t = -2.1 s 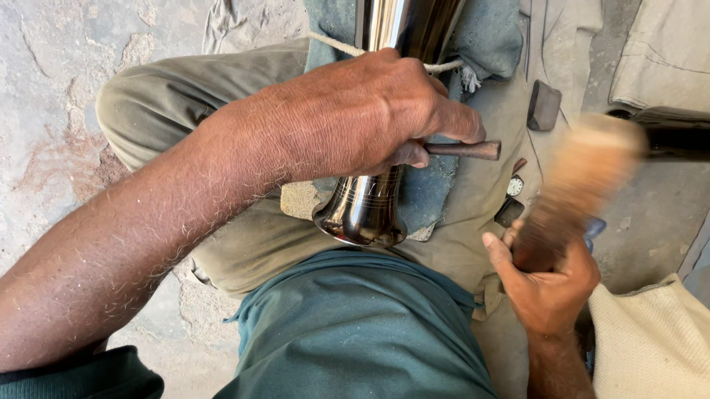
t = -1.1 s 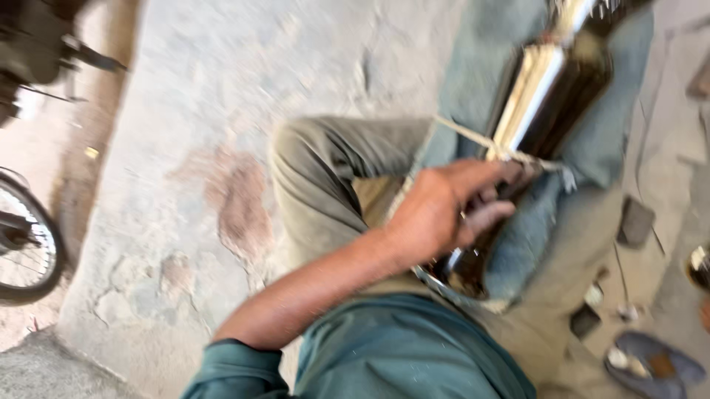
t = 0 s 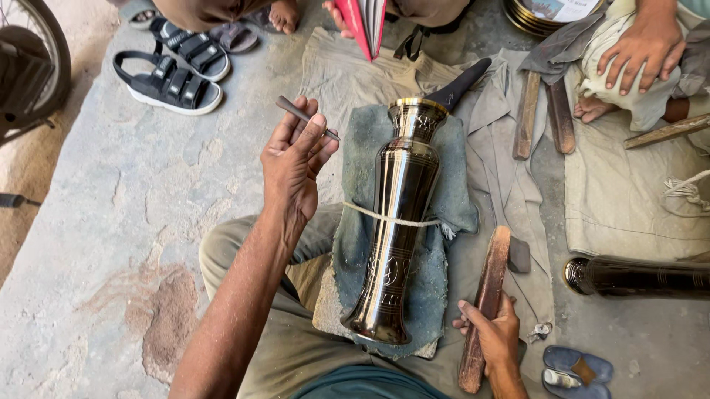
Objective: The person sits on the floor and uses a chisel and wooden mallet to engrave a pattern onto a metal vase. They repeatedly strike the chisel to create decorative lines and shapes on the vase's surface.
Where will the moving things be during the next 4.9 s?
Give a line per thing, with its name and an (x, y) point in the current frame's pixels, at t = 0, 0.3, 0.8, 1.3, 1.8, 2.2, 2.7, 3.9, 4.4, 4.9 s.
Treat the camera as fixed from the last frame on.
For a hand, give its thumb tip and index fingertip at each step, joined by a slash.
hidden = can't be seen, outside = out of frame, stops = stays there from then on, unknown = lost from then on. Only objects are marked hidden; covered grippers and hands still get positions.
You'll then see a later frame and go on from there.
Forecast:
small metal chisel: (307, 117) (312, 76) (312, 11) outside (420, 203) (452, 342) (375, 164) (455, 340) (405, 235) (339, 99)
wooden stick mallet: (486, 307) (478, 301) (477, 297) (474, 291) (475, 280) (472, 293) (471, 295) (467, 296) (460, 296) (467, 298)
left hand: (319, 122)/(306, 102) (327, 88)/(309, 53) (326, 26)/outside outside (444, 304)/(481, 307) (431, 356)/(467, 334) (399, 181)/(399, 180) (418, 344)/(453, 322) (413, 283)/(421, 250) (333, 109)/(339, 81)
right hand: (464, 304)/(483, 287) (457, 290)/(475, 277) (471, 281)/(470, 274) (469, 275)/(466, 275) (467, 273)/(465, 272) (466, 278)/(464, 276) (465, 278)/(464, 274) (462, 280)/(460, 278) (456, 283)/(455, 281) (462, 283)/(459, 281)

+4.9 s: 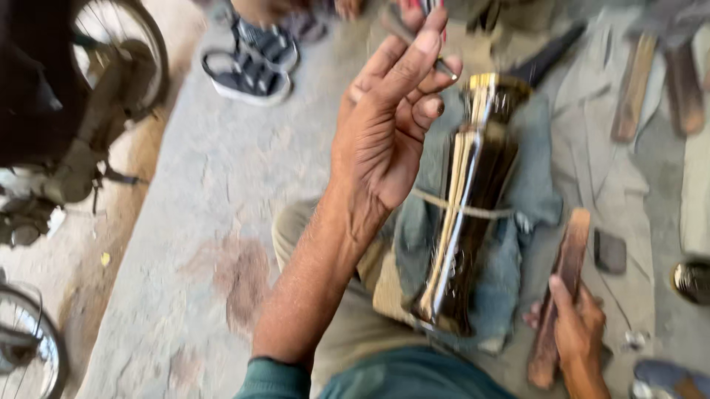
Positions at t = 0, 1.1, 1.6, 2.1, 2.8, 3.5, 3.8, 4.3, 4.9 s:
small metal chisel: (419, 50) (437, 246) (428, 250) (430, 252) (450, 245) (479, 249) (489, 255) (503, 269) (508, 288)
wooden stick mallet: (559, 297) (652, 275) (670, 220) (501, 221) (542, 212) (680, 250) (598, 287) (587, 346) (583, 354)
left hand: (413, 61)/(419, 29) (455, 257)/(434, 252) (449, 259)/(427, 254) (452, 262)/(427, 258) (460, 264)/(449, 241) (476, 269)/(479, 236) (480, 271)/(493, 243) (491, 276)/(525, 266) (496, 273)/(530, 287)
right hand: (553, 279)/(548, 277) (604, 306)/(623, 251) (707, 292)/outside (612, 266)/(568, 206) (643, 277)/(611, 239) (643, 300)/(641, 264) (627, 339)/(623, 300) (549, 384)/(564, 364) (558, 359)/(588, 356)

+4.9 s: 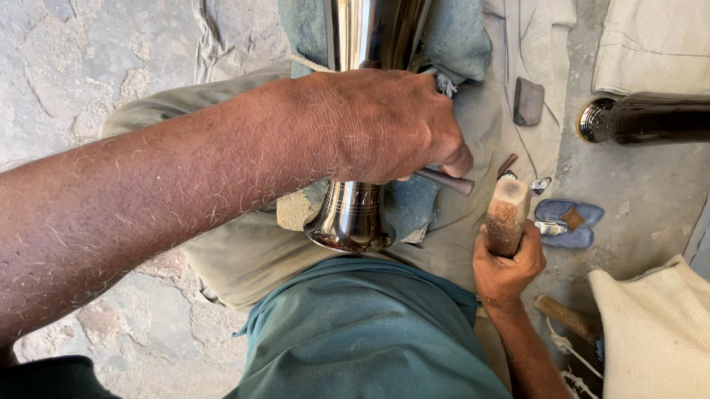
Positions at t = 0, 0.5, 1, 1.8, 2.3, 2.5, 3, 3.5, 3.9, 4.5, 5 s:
small metal chisel: (436, 176) (433, 180) (430, 156) (393, 88) (349, 91) (331, 102) (312, 108) (389, 88) (391, 92) (351, 91) (332, 114)
wooden stick mallet: (506, 218) (536, 222) (595, 204) (571, 74) (550, 8) (534, 23) outside outside (599, 90) outside outside
left hand: (420, 160)/(461, 169) (430, 159)/(446, 171) (422, 142)/(451, 145) (380, 127)/(401, 53) (364, 129)/(340, 72) (357, 124)/(324, 96) (354, 120)/(315, 81) (387, 125)/(393, 59) (387, 125)/(399, 59) (369, 120)/(346, 67) (361, 124)/(329, 129)
right hand: (483, 227)/(511, 219) (488, 219)/(505, 218) (494, 218)/(515, 215) (600, 135)/(629, 88) (639, 32)/outside (651, 7)/outside (684, 38)/(684, 34) (606, 154)/(650, 104) (612, 171)/(631, 81) (622, 71)/(600, 15) (596, 64)/outside

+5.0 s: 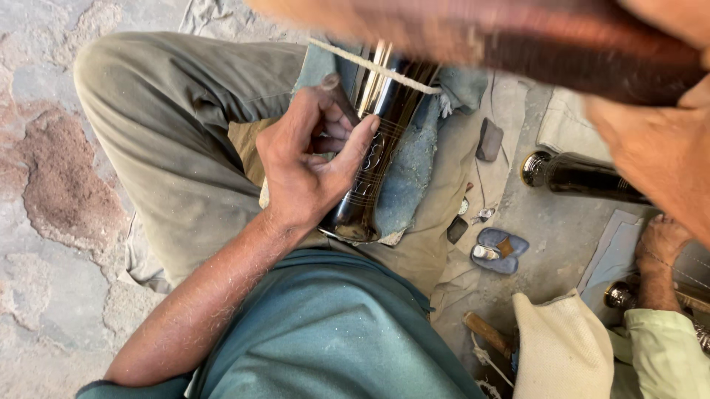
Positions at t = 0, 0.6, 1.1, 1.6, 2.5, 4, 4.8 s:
small metal chisel: (346, 106) (325, 126) outside outside outside (407, 118) (402, 152)
wooden stick mallet: (521, 39) (499, 35) (573, 139) (517, 168) (507, 174) (500, 230) (457, 238)
left hand: (371, 122)/(340, 120) (356, 118)/(334, 116) outside outside outside (384, 141)/(425, 104) (392, 153)/(436, 147)
right hand: (571, 117)/(571, 62) (592, 141)/(600, 80) (521, 197)/(531, 140) (501, 214)/(479, 124) (492, 225)/(467, 128) (491, 261)/(478, 181) (408, 254)/(425, 249)

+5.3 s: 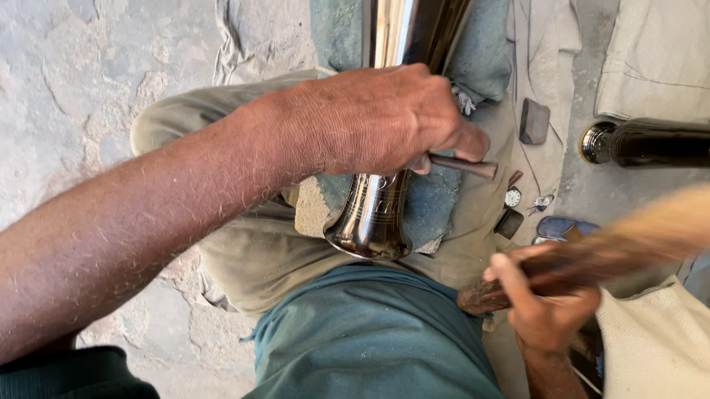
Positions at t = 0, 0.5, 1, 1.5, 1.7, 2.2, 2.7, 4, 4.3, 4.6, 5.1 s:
small metal chisel: (449, 163) (445, 148) (268, 62) (423, 263) (460, 277) (511, 295) (446, 174) (490, 167) (485, 177) (479, 147) (455, 103)
wooden stick mallet: (593, 253) (619, 272) (488, 221) (475, 166) (475, 166) (475, 166) (464, 204) (644, 229) (595, 229) (680, 217) outside
dark polished metal vase: (410, 58) (410, 58) (410, 58) (410, 58) (421, 100) (440, 106) (418, 67) stops
left hand: (433, 162)/(468, 154) (420, 165)/(471, 127) (302, 89)/(277, 42) (427, 269)/(429, 253) (444, 282)/(459, 264) (472, 301)/(503, 286) (467, 205)/(467, 178) (477, 133)/(518, 145) (478, 150)/(502, 158) (460, 158)/(501, 128) (444, 134)/(466, 81)
right hand: (500, 258)/(516, 254) (540, 248)/(559, 247) (472, 229)/(490, 205) (443, 188)/(449, 134) (414, 213)/(429, 142) (421, 211)/(393, 151) (449, 242)/(476, 190) (523, 234)/(538, 235) (530, 233)/(550, 232) (564, 217)/(602, 212) (673, 151)/outside

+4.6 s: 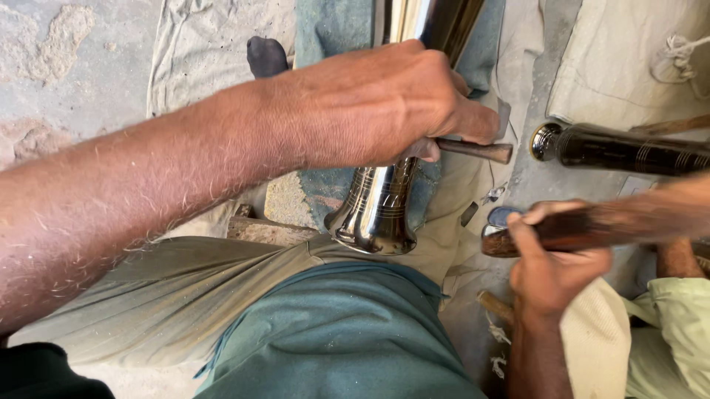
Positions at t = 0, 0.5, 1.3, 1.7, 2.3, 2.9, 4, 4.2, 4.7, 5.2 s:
small metal chisel: (463, 147) (450, 102) (371, 84) (390, 85) (472, 125) (470, 160) (419, 87) (388, 83) (371, 100) (466, 112)
wooden stick mallet: (610, 222) (664, 173) outside (608, 54) (639, 180) (619, 264) (685, 22) outside outside (669, 158)
left hand: (444, 156)/(486, 131) (433, 132)/(465, 81) (399, 109)/(368, 89) (422, 119)/(403, 72) (448, 147)/(499, 97) (439, 169)/(496, 142) (418, 129)/(408, 77) (405, 121)/(384, 79) (404, 122)/(377, 93) (449, 143)/(481, 80)
right hand: (518, 216)/(552, 213) (614, 164)/(650, 133) (633, 62)/(648, 21) (656, 94)/(682, 60) (550, 222)/(570, 200) (517, 247)/(540, 248) (623, 111)/(638, 54) (603, 76)/(613, 16) (609, 70)/(627, 6) (611, 179)/(657, 121)

